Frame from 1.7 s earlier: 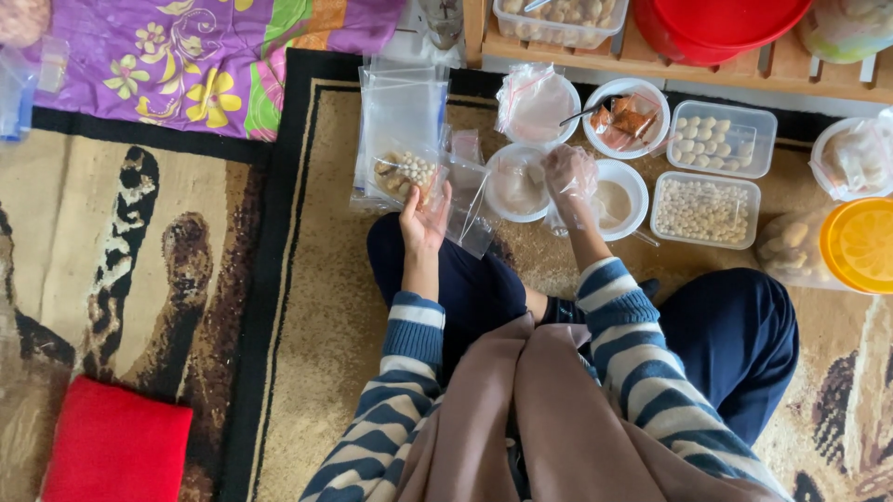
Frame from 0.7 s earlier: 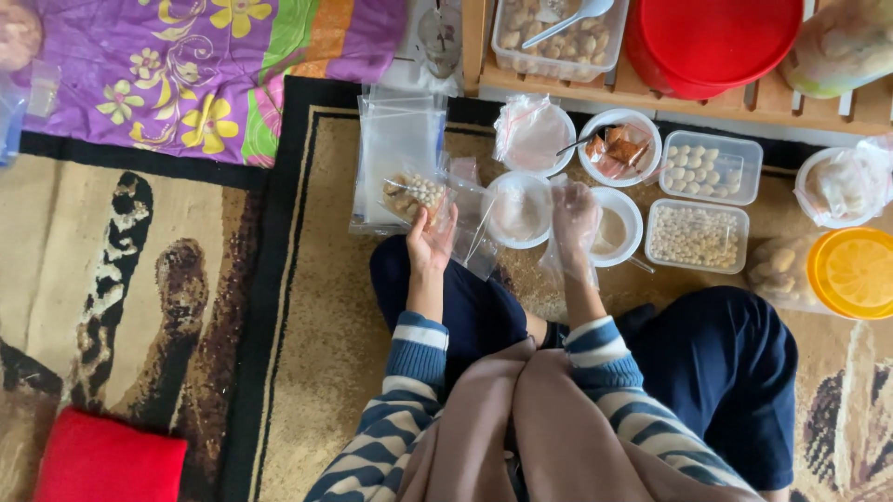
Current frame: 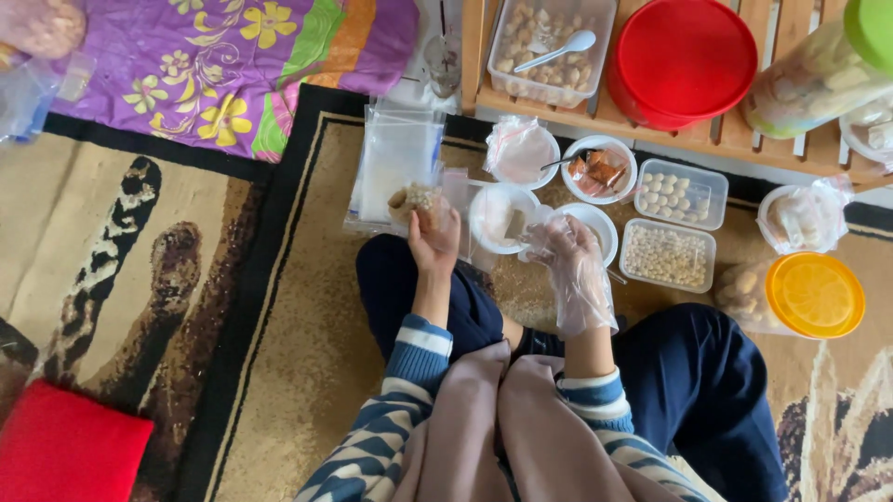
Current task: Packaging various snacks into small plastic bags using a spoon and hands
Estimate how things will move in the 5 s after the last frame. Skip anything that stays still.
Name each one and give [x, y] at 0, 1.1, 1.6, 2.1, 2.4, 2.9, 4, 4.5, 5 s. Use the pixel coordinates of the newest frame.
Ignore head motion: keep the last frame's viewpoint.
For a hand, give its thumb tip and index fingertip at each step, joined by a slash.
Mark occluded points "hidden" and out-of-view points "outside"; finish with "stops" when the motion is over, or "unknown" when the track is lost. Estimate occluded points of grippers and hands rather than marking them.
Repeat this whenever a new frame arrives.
clear zip bag of snacks: [435, 218] [500, 222] [504, 238] [529, 243] [530, 238] [535, 233] [578, 241] [635, 277] [704, 267]
small seasoning powder sachet: [520, 227] [552, 249] [544, 264] hidden hidden hidden hidden hidden hidden
left hand: [411, 204]/[422, 201] [469, 213]/[484, 211] [473, 225]/[485, 224] [501, 236]/[509, 223] [503, 231]/[511, 222] [509, 219]/[523, 222] [552, 227]/[558, 223] [597, 253]/[592, 236] [664, 251]/[653, 232]
right hand: [548, 223]/[546, 222] [581, 256]/[585, 239] [587, 270]/[583, 246] [582, 280]/[573, 257] [584, 278]/[577, 259] [597, 279]/[587, 250] [617, 283]/[614, 259] [673, 324]/[662, 288] [727, 302]/[710, 268]

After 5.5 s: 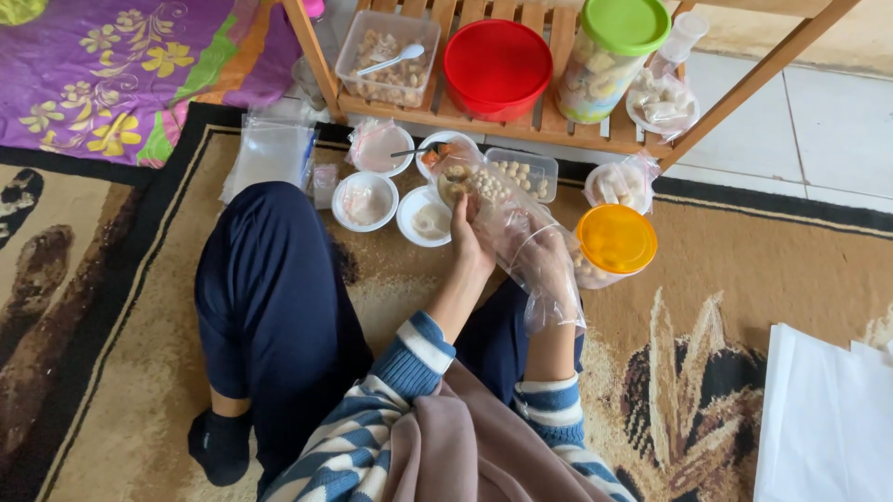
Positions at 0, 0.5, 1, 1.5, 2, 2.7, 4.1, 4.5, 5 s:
clear zip bag of snacks: [500, 204] [473, 194] [434, 187] [408, 191] [386, 186] [381, 193] [382, 190] [394, 194] [391, 195]
small seasoning powder sachet: hidden hidden [428, 199] [407, 201] [371, 199] [381, 203] [375, 208] [392, 211] [382, 210]
left hand: [459, 188]/[471, 190] [445, 172]/[460, 177] [405, 182]/[408, 180] [362, 185]/[377, 176] [350, 184]/[363, 173] [354, 201]/[363, 187] [326, 188]/[343, 189] [362, 200]/[376, 189] [369, 205]/[378, 193]
right hand: [499, 208]/[503, 200] [477, 204]/[484, 200] [442, 207]/[443, 203] [443, 199]/[447, 198] [394, 194]/[393, 182] [392, 198]/[399, 188] [398, 213]/[394, 207] [392, 194]/[401, 202] [389, 195]/[393, 208]

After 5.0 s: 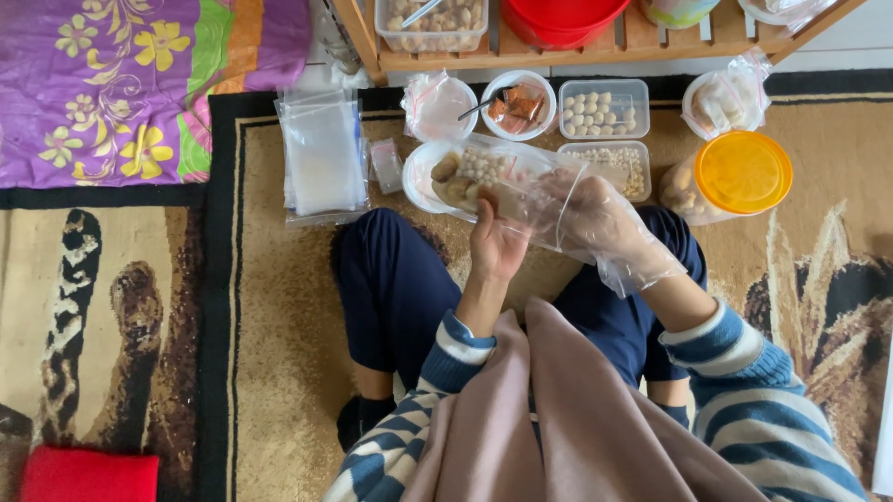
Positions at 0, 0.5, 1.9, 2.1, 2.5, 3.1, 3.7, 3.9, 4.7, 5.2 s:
clear zip bag of snacks: [513, 187] [513, 193] [520, 192] [517, 199] [522, 197] [533, 198] [528, 200] [508, 192] [585, 145] [599, 203]
left hand: [478, 197]/[488, 181] [448, 196]/[470, 190] [468, 196]/[488, 186] [459, 193]/[476, 191] [445, 191]/[464, 181] [459, 195]/[476, 171] [490, 200]/[487, 190] [471, 192]/[466, 189] [485, 197]/[452, 187] [555, 244]/[530, 222]
right hand: [528, 196]/[527, 206] [524, 230]/[521, 217] [551, 211]/[533, 195] [548, 221]/[535, 198] [559, 221]/[545, 207] [567, 217]/[548, 193] [571, 203]/[535, 189] [576, 199]/[546, 179] [667, 143]/[666, 153] [691, 142]/[680, 161]

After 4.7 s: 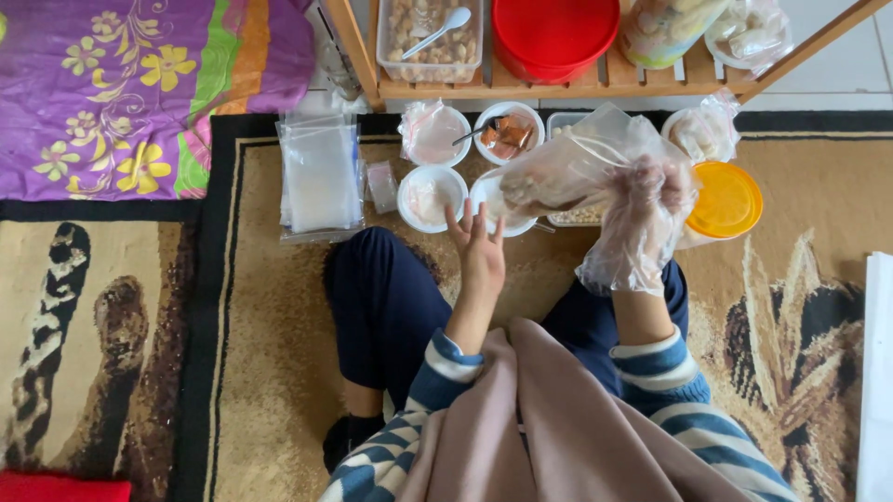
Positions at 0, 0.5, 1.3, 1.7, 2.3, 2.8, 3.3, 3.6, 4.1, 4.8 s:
clear zip bag of snacks: [575, 167] [588, 221] [624, 233] [557, 163] [571, 174] [565, 204] [562, 204] [559, 193] [547, 192] [542, 191]
left hand: [480, 215]/[448, 206] [547, 260]/[524, 238] [530, 237]/[531, 210] [491, 217]/[483, 194] [513, 263]/[504, 213] [521, 274]/[508, 233] [525, 180]/[501, 159] [526, 167]/[517, 161] [515, 170]/[512, 170] [533, 178]/[534, 182]
right hand: [649, 167]/[649, 176] [671, 165]/[662, 182] [737, 131]/[690, 157] [720, 183]/[646, 108] [630, 170]/[638, 179] [623, 164]/[644, 186] [610, 165]/[628, 177] [595, 160]/[612, 164] [576, 167]/[624, 121] [533, 160]/[548, 180]

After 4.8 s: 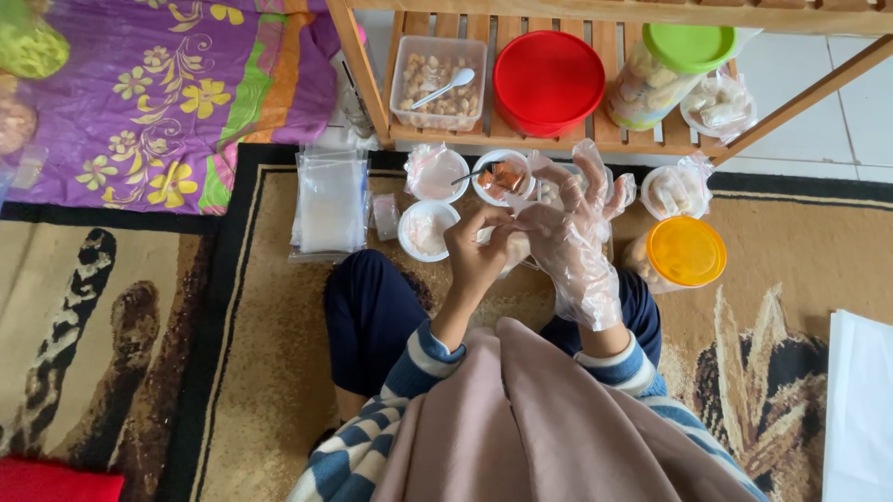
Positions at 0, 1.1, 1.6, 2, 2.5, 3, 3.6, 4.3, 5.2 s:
clear zip bag of snacks: [519, 230] [506, 248] [503, 245] [499, 247] [514, 248] [522, 259] [519, 253] [518, 249] [503, 237]
left hand: [512, 219]/[511, 222] [506, 231]/[504, 237] [488, 227]/[485, 232] [476, 220]/[469, 221] [485, 222]/[477, 221] [528, 245]/[514, 238] [522, 243]/[511, 240] [486, 226]/[484, 212] [482, 221]/[490, 229]
right hand: [513, 203]/[525, 221] [518, 218]/[538, 240] [540, 214]/[552, 236] [544, 224]/[557, 226] [543, 229]/[561, 217] [521, 245]/[540, 236] [531, 240]/[535, 245] [541, 227]/[553, 216] [504, 213]/[527, 235]

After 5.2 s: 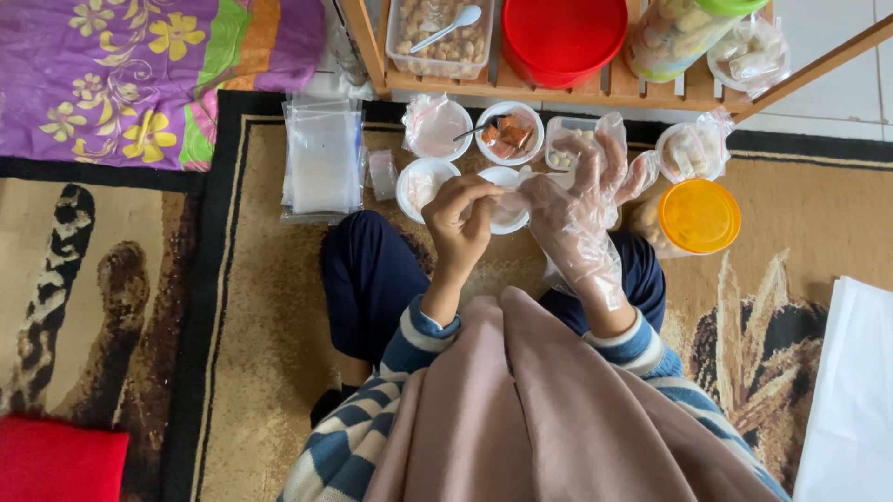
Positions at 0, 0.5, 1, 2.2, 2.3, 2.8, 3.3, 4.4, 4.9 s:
clear zip bag of snacks: [513, 205] [502, 212] [504, 223] [484, 206] [485, 205] [485, 207] [531, 191] [522, 30] outside
left hand: [492, 187]/[501, 196] [480, 189]/[483, 196] [499, 191]/[504, 196] [466, 186]/[472, 195] [462, 184]/[468, 194] [450, 180]/[457, 189] [535, 200]/[460, 143] [549, 81]/[464, 28] outside
right hand: [516, 179]/[540, 203] [545, 178]/[558, 195] [500, 198]/[528, 205] [512, 192]/[514, 198] [511, 189]/[517, 197] [530, 184]/[545, 199] [582, 154]/[570, 160] [637, 146]/[678, 115] [582, 207]/[608, 188]

